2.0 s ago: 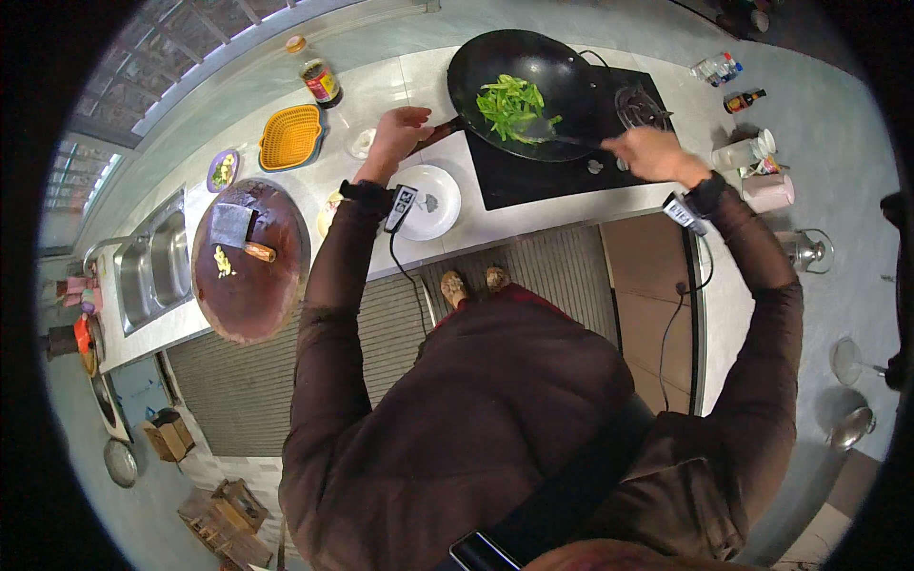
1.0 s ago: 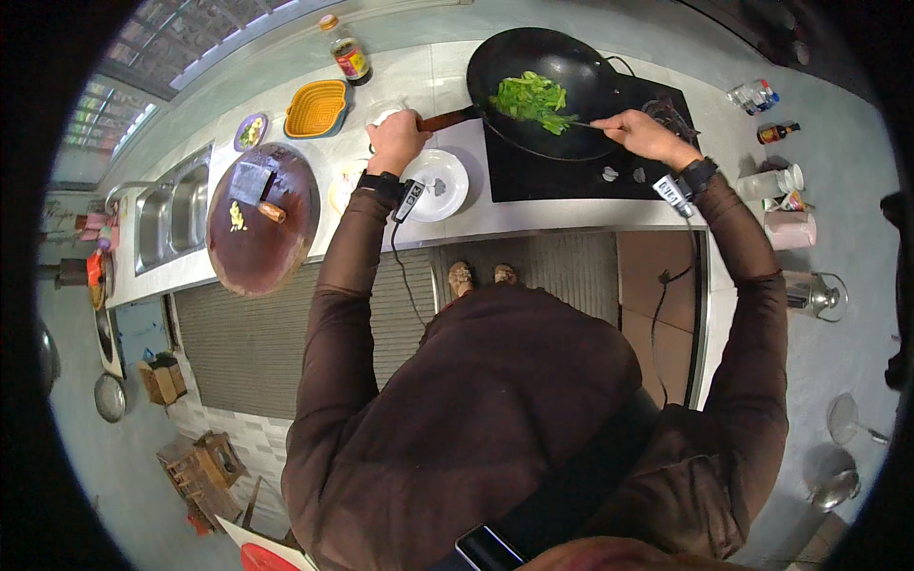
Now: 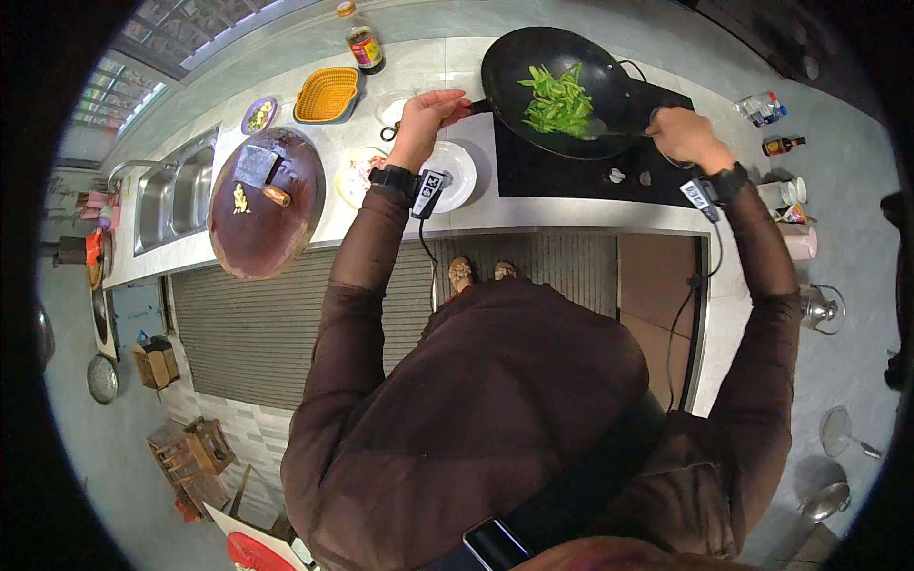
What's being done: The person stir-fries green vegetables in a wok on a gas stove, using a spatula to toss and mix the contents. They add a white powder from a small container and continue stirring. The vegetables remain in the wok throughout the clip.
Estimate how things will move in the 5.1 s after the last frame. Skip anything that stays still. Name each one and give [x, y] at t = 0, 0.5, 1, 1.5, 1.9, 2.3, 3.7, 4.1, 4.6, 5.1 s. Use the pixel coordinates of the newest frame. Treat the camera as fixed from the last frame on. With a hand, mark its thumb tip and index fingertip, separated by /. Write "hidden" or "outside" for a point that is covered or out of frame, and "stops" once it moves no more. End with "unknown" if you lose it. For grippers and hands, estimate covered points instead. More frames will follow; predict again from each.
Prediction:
metal spatula: [621, 133] [585, 118] [585, 141] [592, 125] [593, 104] [614, 137] [579, 145] [617, 137] [588, 101] [571, 130]
sliced green vegetables: [557, 101] [541, 90] [547, 99] [547, 98] [556, 87] [567, 102] [550, 107] [550, 108] [555, 105] [559, 108]
left hand: [454, 102]/[463, 95] [422, 120]/[446, 133] [425, 93]/[439, 94] [431, 123]/[429, 107] [428, 128]/[423, 119] stops
right hand: [661, 139]/[651, 133] [614, 149]/[595, 131] [619, 166]/[605, 155] [617, 132]/[608, 127] [611, 125]/[599, 108] [670, 142]/[654, 134] [625, 176]/[604, 153] [672, 130]/[657, 124] [617, 110]/[599, 105] [616, 176]/[594, 151]

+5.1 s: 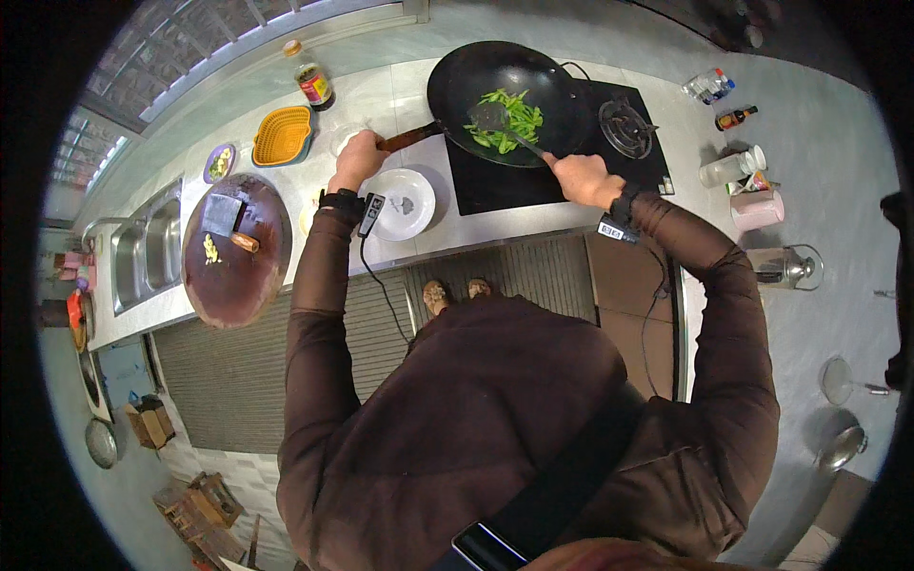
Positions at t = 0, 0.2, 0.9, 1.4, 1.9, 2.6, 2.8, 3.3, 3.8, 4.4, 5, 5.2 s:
metal spatula: [521, 140] [549, 137] [533, 85] [535, 158] [512, 148] [540, 129] [536, 147] [537, 135] [523, 167] [521, 161] [521, 161] [526, 151]
sliced green vegetables: [507, 120] [506, 119] [487, 112] [498, 118] stops
right hand: [570, 178]/[546, 156] [603, 141]/[586, 134] [585, 116]/[569, 100] [587, 187]/[570, 174] [571, 180]/[544, 162] [588, 161]/[568, 142] [588, 176]/[568, 158] [575, 160]/[562, 167] [559, 191]/[547, 217] [569, 182]/[569, 176] [548, 186]/[534, 206] [553, 171]/[530, 188]

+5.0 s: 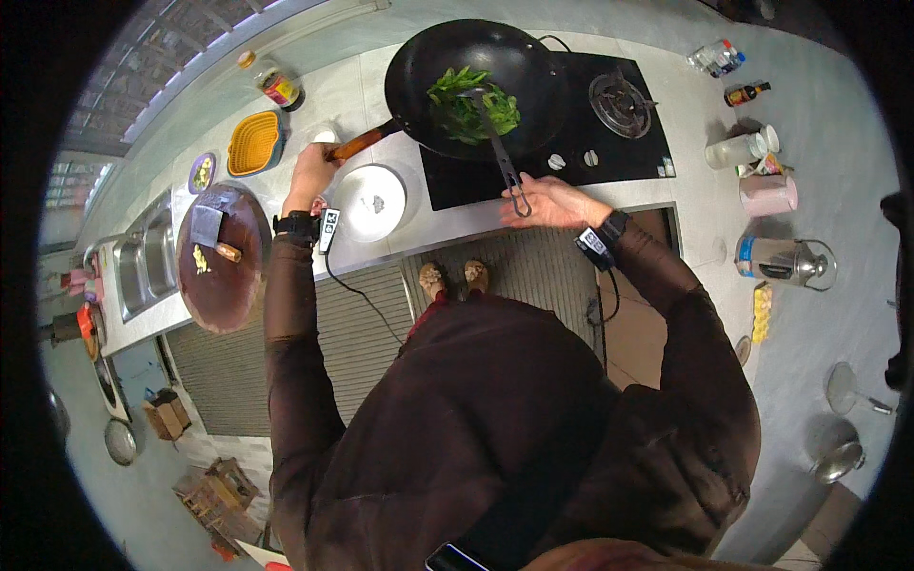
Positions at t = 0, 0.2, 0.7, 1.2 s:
metal spatula: [498, 147] [503, 136] [541, 108] [518, 75]
right hand: [522, 177]/[508, 199] [528, 160]/[504, 180] [589, 102]/[584, 101] [566, 93]/[545, 76]

